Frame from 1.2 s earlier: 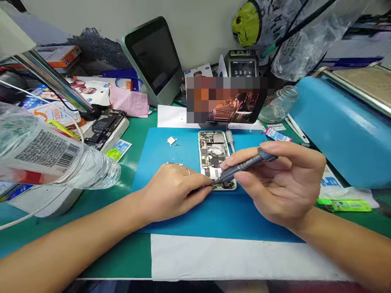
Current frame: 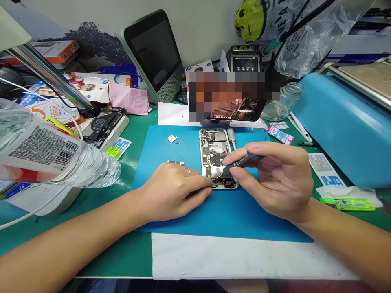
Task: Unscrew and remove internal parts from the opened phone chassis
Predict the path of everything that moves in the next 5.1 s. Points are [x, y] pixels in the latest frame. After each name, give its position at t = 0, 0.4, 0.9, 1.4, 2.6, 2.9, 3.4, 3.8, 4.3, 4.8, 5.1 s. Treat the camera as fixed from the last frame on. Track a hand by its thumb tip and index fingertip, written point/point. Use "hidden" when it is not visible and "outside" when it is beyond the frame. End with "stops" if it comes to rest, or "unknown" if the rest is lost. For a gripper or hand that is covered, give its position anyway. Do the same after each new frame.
dark gray precision screwdriver: [238, 164] [236, 164] [229, 169] [232, 168] [247, 164] stops
left hand: [209, 188]/[215, 184] [210, 189]/[206, 192] [209, 188]/[211, 188] [211, 189]/[212, 189] [213, 192]/[218, 179] [213, 190]/[216, 188] [212, 189]/[216, 185] [212, 189]/[216, 187] [214, 190]/[211, 193] [216, 193]/[214, 188] [213, 189]/[214, 188]
right hand: [233, 170]/[245, 147] [232, 171]/[243, 148] [233, 173]/[240, 156] [238, 174]/[231, 160] [243, 168]/[273, 141] [239, 171]/[270, 143] [239, 168]/[271, 140] [240, 169]/[273, 142] [243, 173]/[279, 144] [240, 170]/[277, 143] [239, 170]/[274, 143]

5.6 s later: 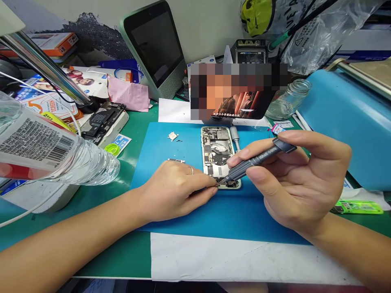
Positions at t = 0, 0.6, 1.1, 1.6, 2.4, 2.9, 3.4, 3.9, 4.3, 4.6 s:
dark gray precision screwdriver: [255, 161] [257, 159] [242, 166] [238, 166] [235, 170] [237, 166] [235, 171] [236, 170] [238, 168] [234, 169]
right hand: [244, 167]/[289, 137] [249, 163]/[292, 137] [236, 172]/[249, 149] [235, 173]/[243, 151] [239, 173]/[242, 155] [239, 173]/[247, 154] [239, 178]/[241, 166] [243, 178]/[244, 162] [243, 174]/[243, 160] [239, 175]/[241, 162]

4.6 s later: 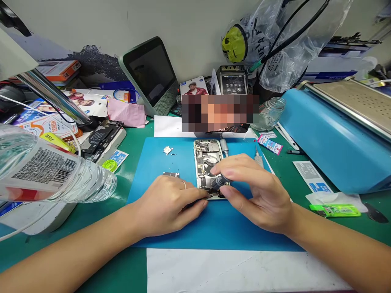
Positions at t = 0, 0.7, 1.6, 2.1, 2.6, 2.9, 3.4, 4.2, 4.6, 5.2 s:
dark gray precision screwdriver: [218, 181] [217, 184] [236, 163] [240, 161] [226, 174] [224, 173] [223, 171] [233, 171] [232, 169] [231, 175]
left hand: [205, 200]/[207, 200] [204, 202]/[206, 201] [205, 204]/[209, 197] [197, 186]/[204, 182] [192, 183]/[201, 182] [194, 185]/[202, 186] [195, 185]/[203, 186] [203, 190]/[206, 189] [202, 189]/[204, 189] [202, 189]/[201, 192]
right hand: [224, 186]/[220, 176] [220, 190]/[218, 183] [234, 163]/[248, 141] [236, 163]/[264, 131] [222, 181]/[234, 158] [221, 180]/[231, 159] [222, 176]/[230, 156] [227, 177]/[248, 156] [228, 175]/[248, 153] [226, 181]/[247, 164]

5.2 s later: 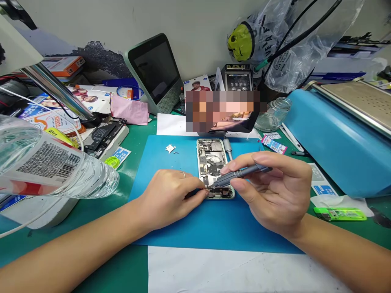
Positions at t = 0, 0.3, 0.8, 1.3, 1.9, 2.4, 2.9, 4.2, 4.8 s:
left hand: [205, 188]/[204, 191] [206, 189]/[203, 193] [206, 189]/[203, 193] [208, 191]/[203, 193] [210, 192]/[205, 192] [206, 190]/[206, 189] [206, 190]/[206, 191] [207, 191]/[206, 191] [203, 183]/[205, 183]
right hand: [231, 180]/[255, 163] [231, 182]/[253, 161] [230, 181]/[252, 159] [228, 181]/[251, 160] [229, 181]/[249, 159] [230, 177]/[253, 154] [230, 176]/[254, 154] [227, 176]/[246, 155] [229, 177]/[247, 154]

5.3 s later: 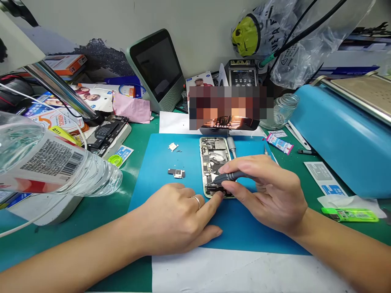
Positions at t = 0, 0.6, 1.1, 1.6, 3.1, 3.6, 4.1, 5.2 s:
dark gray precision screwdriver: [229, 177] [221, 176] [222, 175] [215, 179] [214, 177] [212, 177] stops
left hand: [221, 225]/[220, 194] [218, 219]/[210, 194] [216, 220]/[208, 197] [215, 218]/[208, 196] [214, 218]/[210, 195] [214, 218]/[209, 195] [212, 215]/[207, 196] [212, 215]/[210, 194]
right hand: [225, 183]/[234, 165] [221, 182]/[229, 165] [222, 181]/[228, 163] [223, 185]/[220, 166] [218, 181]/[208, 167] [216, 180]/[209, 167] [217, 186]/[207, 169] [222, 179]/[205, 170]

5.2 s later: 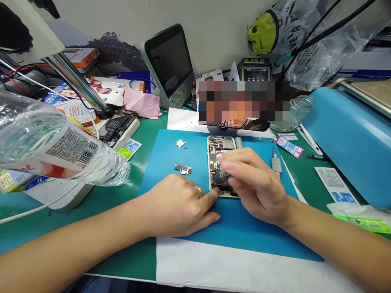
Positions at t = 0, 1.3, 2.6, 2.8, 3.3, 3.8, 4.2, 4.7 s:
dark gray precision screwdriver: [221, 177] [219, 177] [228, 178] [226, 179] [225, 182] [233, 181] [273, 156] [266, 165]
left hand: [218, 213]/[216, 193] [217, 214]/[215, 192] [233, 265]/[225, 251] [243, 278]/[215, 279] unknown
right hand: [231, 178]/[217, 168] [225, 180]/[217, 164] [234, 185]/[240, 166] [232, 184]/[239, 169] [230, 186]/[231, 174] [235, 187]/[236, 173] [267, 161]/[285, 126] [260, 172]/[289, 140]

